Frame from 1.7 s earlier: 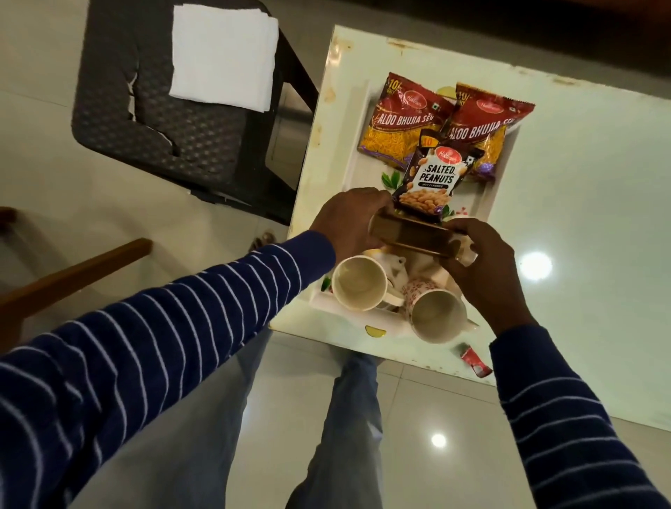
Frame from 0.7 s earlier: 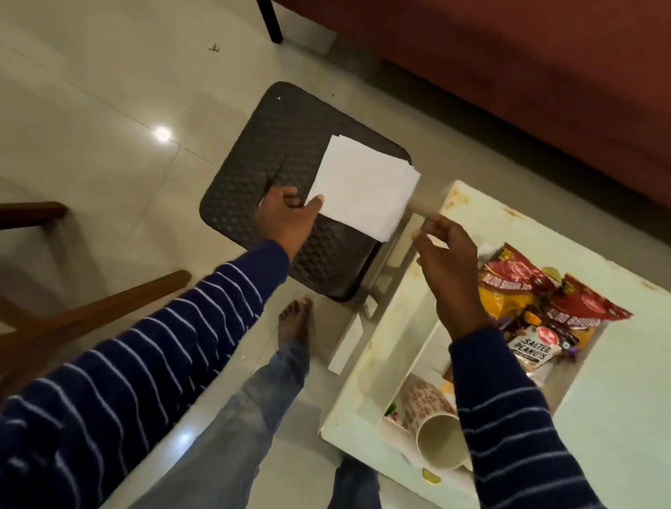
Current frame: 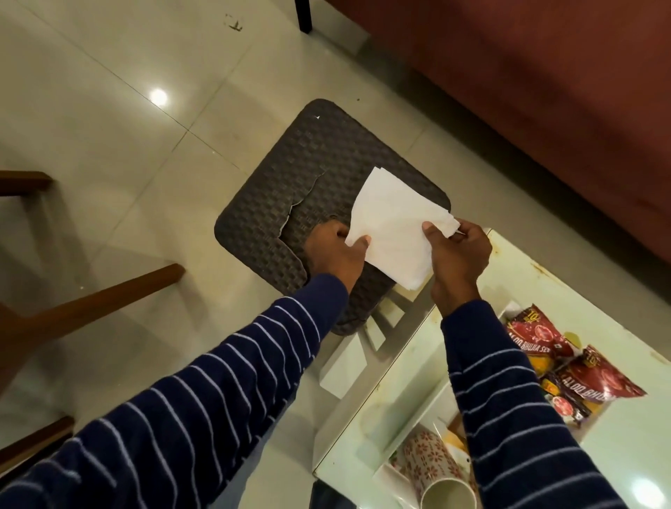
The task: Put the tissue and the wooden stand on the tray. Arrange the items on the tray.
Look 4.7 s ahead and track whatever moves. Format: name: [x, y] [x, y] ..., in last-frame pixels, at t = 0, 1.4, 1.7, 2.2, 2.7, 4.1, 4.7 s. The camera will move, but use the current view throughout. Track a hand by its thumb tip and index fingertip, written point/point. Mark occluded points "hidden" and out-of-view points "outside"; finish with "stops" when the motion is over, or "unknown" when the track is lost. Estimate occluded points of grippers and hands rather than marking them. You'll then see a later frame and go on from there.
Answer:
white tissue stack: [398, 226] [525, 332] [569, 441] [510, 470] [492, 449] [497, 447] [497, 447]
left hand: [367, 236]/[352, 235] [535, 393]/[554, 358] [542, 486]/[567, 394] [479, 462]/[492, 455] [467, 441]/[476, 433] outside outside
right hand: [429, 217]/[450, 216] [549, 407]/[582, 371] [619, 508]/[652, 484] outside/[563, 505] [541, 498]/[543, 481] outside [589, 334]/[571, 325]

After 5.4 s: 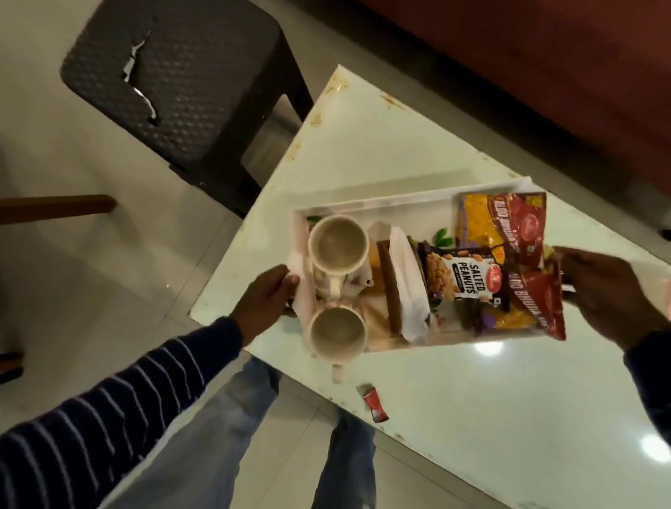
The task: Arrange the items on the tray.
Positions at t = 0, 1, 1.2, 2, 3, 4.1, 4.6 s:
white tissue stack: [409, 283] [501, 338] [495, 338] [495, 346] [510, 354] stops
wooden stand: [399, 285] [486, 334] [481, 334] [478, 338] [489, 341] stops
white serving tray with mugs and snacks: [419, 268] [512, 330] [505, 329] [498, 334] [504, 335] stops
clear plastic box: outside outside outside outside outside [669, 305] outside
left hand: [293, 278]/[298, 290] [409, 266]/[403, 281] [406, 269]/[400, 284] [415, 273]/[420, 270] [419, 276]/[405, 274] [398, 274]/[403, 272] outside
right hand: [554, 253]/[542, 252] [621, 394]/[617, 387] [610, 390]/[603, 380] [602, 406]/[594, 395] [641, 414]/[624, 411] [652, 315]/outside outside

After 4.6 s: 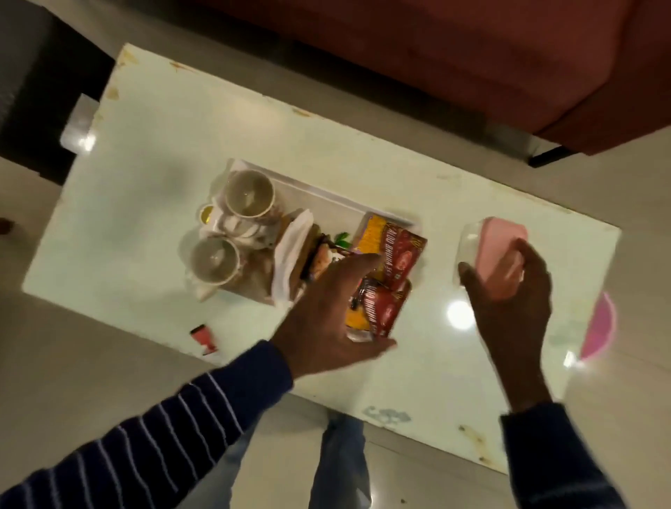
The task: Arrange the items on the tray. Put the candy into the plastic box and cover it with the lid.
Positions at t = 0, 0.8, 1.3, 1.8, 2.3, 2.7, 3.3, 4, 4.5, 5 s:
clear plastic box: [482, 255] [487, 410] [437, 389] [436, 387] [440, 367] [438, 362] [432, 360] [429, 357] [425, 362] [337, 393]
pink lid: [500, 255] [503, 409] [521, 378] [519, 368] stops
red wrapped candy: [514, 437] [514, 437] [514, 437] [514, 437] [514, 437] [512, 441] [422, 360] [420, 356] [411, 363] [327, 388]
red wrapped candy: [503, 280] [503, 280] [503, 280] [503, 280] [503, 280] [503, 280] [503, 280] [498, 286] [441, 370] [348, 396]
left hand: [392, 337]/[378, 258] [509, 459]/[494, 365] [449, 451]/[437, 342] [443, 440]/[436, 349] [445, 416]/[433, 331] [443, 405]/[433, 326] [442, 390]/[429, 327] [437, 387]/[425, 324] [430, 395]/[420, 327] [342, 428]/[332, 343]
right hand: [465, 268]/[519, 244] [502, 441]/[515, 397] [550, 406]/[538, 389] [540, 388]/[536, 376] [536, 431]/[543, 421] [509, 455]/[516, 433] [473, 375]/[485, 360] [497, 303]/[493, 289] [445, 385]/[455, 366] [425, 337]/[428, 316]

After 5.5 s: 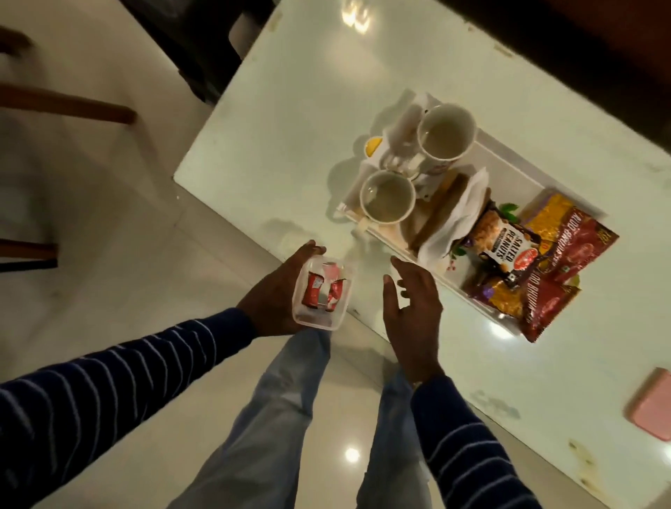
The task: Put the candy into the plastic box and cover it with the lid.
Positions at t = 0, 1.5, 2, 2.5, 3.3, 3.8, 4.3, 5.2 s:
clear plastic box: [323, 293] [473, 349] [574, 413] [609, 392] [619, 387] [625, 386] [638, 390] [668, 387]
pink lid: [654, 405] [654, 405] [663, 402] [653, 394] [636, 398] [601, 370] [607, 372] [628, 366]
red wrapped candy: [312, 290] [461, 346] [563, 406] [600, 392] [608, 389] hidden hidden hidden
red wrapped candy: [334, 294] [487, 357] [588, 423] [621, 403] [630, 399] hidden hidden hidden
red wrapped candy: [331, 273] [455, 355] [543, 408] [574, 388] [583, 384] hidden hidden hidden
left hand: [323, 322]/[312, 247] [470, 391]/[478, 300] [558, 447]/[588, 365] [602, 432]/[615, 350] [622, 430]/[624, 350] [633, 431]/[632, 347] [624, 425]/[642, 364] [661, 356]/[669, 337]
right hand: [384, 280]/[390, 259] [562, 374]/[596, 362] [665, 413]/outside [646, 411]/outside outside outside outside outside

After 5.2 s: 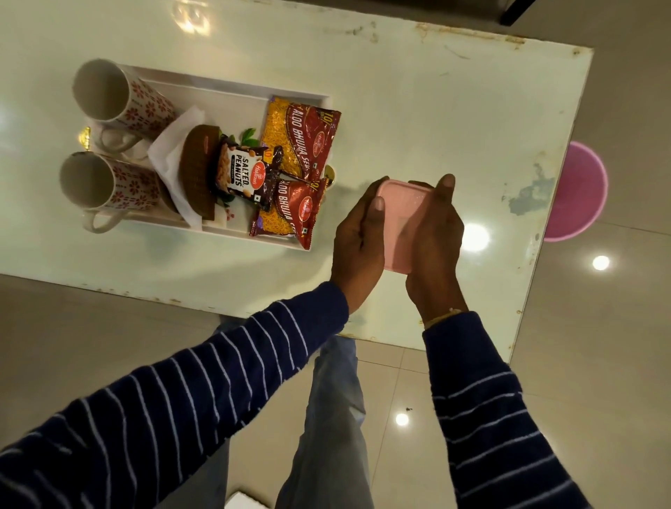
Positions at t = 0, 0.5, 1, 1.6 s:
clear plastic box: [403, 230] [394, 219] [382, 207] [377, 206]
pink lid: [406, 227] [397, 216] [383, 201] [378, 200]
left hand: [377, 205]/[386, 183] [377, 194]/[375, 183] [363, 183]/[360, 176] [363, 183]/[351, 173]
right hand: [448, 179]/[409, 192] [437, 174]/[416, 197] [413, 177]/[402, 179] [412, 169]/[404, 174]

